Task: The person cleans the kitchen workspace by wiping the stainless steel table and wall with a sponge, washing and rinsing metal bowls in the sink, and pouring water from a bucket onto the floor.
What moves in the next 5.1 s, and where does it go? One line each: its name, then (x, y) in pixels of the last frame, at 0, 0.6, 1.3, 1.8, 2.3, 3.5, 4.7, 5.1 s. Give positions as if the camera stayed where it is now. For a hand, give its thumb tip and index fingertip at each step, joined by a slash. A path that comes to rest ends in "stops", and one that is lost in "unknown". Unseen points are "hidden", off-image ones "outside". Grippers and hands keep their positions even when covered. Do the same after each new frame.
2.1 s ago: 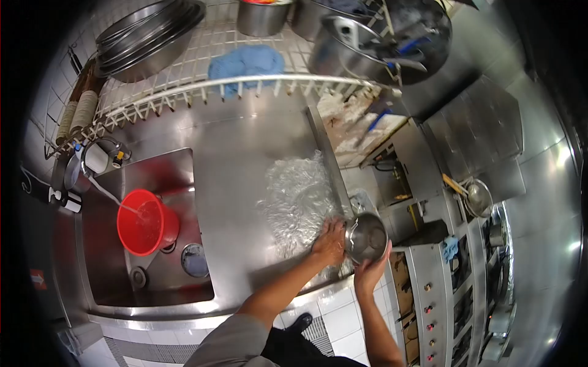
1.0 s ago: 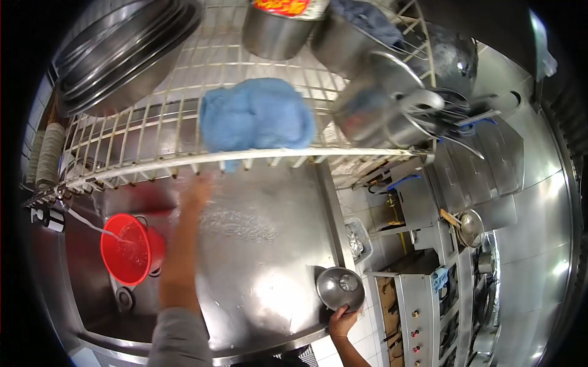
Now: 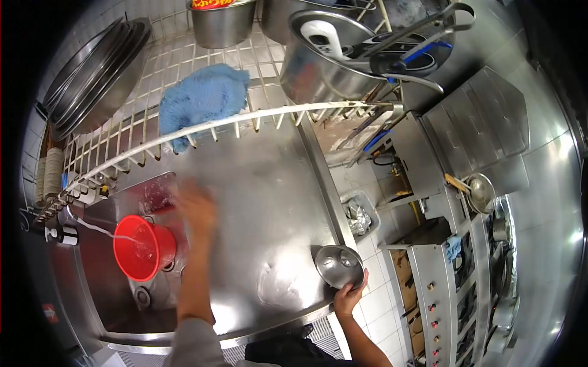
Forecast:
small stainless steel bowl: (339, 266) (358, 266) (353, 264) (347, 266) (344, 266) (121, 259) (282, 255) (412, 233)
yellow faucet lever: (104, 189) (104, 189) (104, 189) (104, 189) (104, 189) (117, 195) stops
left hand: (212, 195)/(195, 184) (319, 230)/(321, 212) (217, 195)/(205, 179) (160, 241)/(157, 239) (117, 201)/(98, 190) (142, 331)/(144, 336) (169, 336)/(152, 344) (287, 314)/(267, 324)
right hand: (351, 283)/(368, 271) (363, 282)/(377, 278) (362, 280)/(376, 275) (360, 282)/(375, 270) (357, 282)/(374, 269) (139, 262)/(121, 257) (307, 247)/(296, 233) (425, 230)/(418, 221)

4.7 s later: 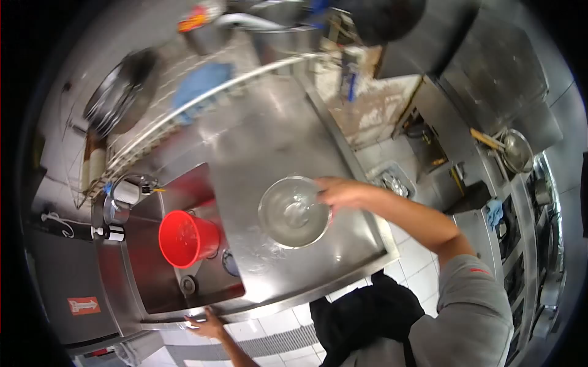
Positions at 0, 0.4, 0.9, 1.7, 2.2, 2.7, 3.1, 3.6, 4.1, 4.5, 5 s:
small stainless steel bowl: (295, 212) (433, 198) (422, 202) (401, 180) (410, 186) (407, 200) (350, 223) (296, 226) (152, 196) (108, 80) (108, 80)
left hand: (203, 309)/(185, 316) (313, 281)/(292, 290) (316, 278)/(293, 288) (310, 282)/(291, 290) (314, 283)/(297, 293) (342, 354)/(332, 357) outside outside (173, 347)/(171, 343) (163, 257)/(157, 253) (166, 244)/(164, 237)
right hand: (317, 201)/(308, 191) (455, 188)/(447, 179) (436, 195)/(430, 187) (417, 183)/(418, 167) (428, 191)/(427, 183) (427, 223)/(423, 207) (371, 255)/(366, 244) (307, 250)/(306, 238) (132, 223)/(98, 227) (54, 147)/(70, 117) (199, 262)/(207, 255)

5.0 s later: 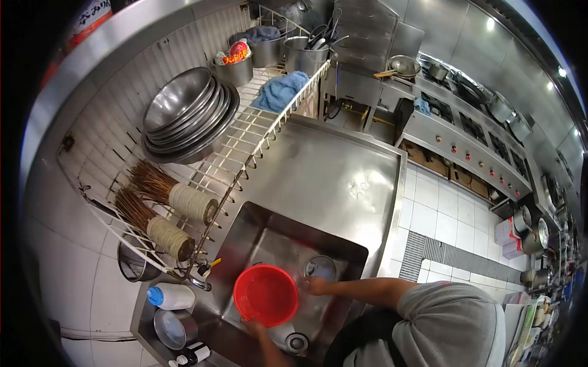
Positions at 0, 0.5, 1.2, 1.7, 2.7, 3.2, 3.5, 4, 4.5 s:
red plastic bucket: (266, 295) (275, 300) (322, 300) (472, 217) (504, 236) (491, 224) (452, 194) (413, 148) (436, 161)
left hand: (252, 318)/(243, 316) (263, 320)/(253, 317) (291, 340)/(271, 334) (460, 234)/(445, 223) (493, 223)/(491, 221) (476, 226)/(475, 226) (435, 202)/(434, 206) (398, 149)/(394, 147) (427, 173)/(420, 169)
right hand: (304, 287)/(302, 279) (298, 290)/(296, 285) (350, 285)/(344, 278) (479, 222)/(478, 215) (510, 259)/(511, 257) (502, 228)/(505, 229) (465, 190)/(464, 186) (426, 151)/(426, 146) (447, 155)/(444, 149)

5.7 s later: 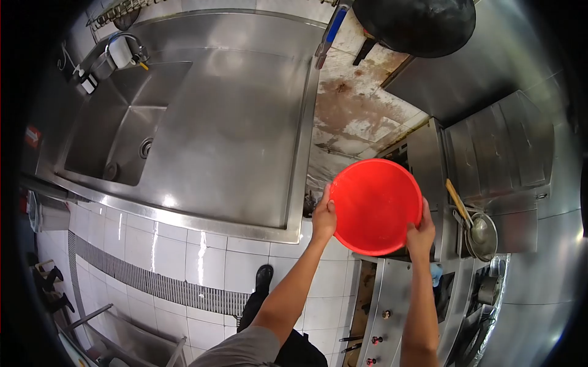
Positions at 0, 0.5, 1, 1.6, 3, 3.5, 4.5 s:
red plastic bucket: (376, 206) (353, 319) (332, 363) (272, 301) (270, 333) (295, 356) (297, 315)
left hand: (332, 202)/(329, 186) (330, 304)/(331, 294) (317, 349)/(317, 346) (240, 272)/(242, 273) (234, 296)/(237, 300) (261, 343)/(263, 333) (190, 356)/(189, 351)
right hand: (413, 224)/(424, 200) (370, 338)/(384, 325) (352, 362)/(355, 359) (307, 295)/(306, 286) (286, 302)/(284, 306) outside/(338, 353) (323, 314)/(328, 303)

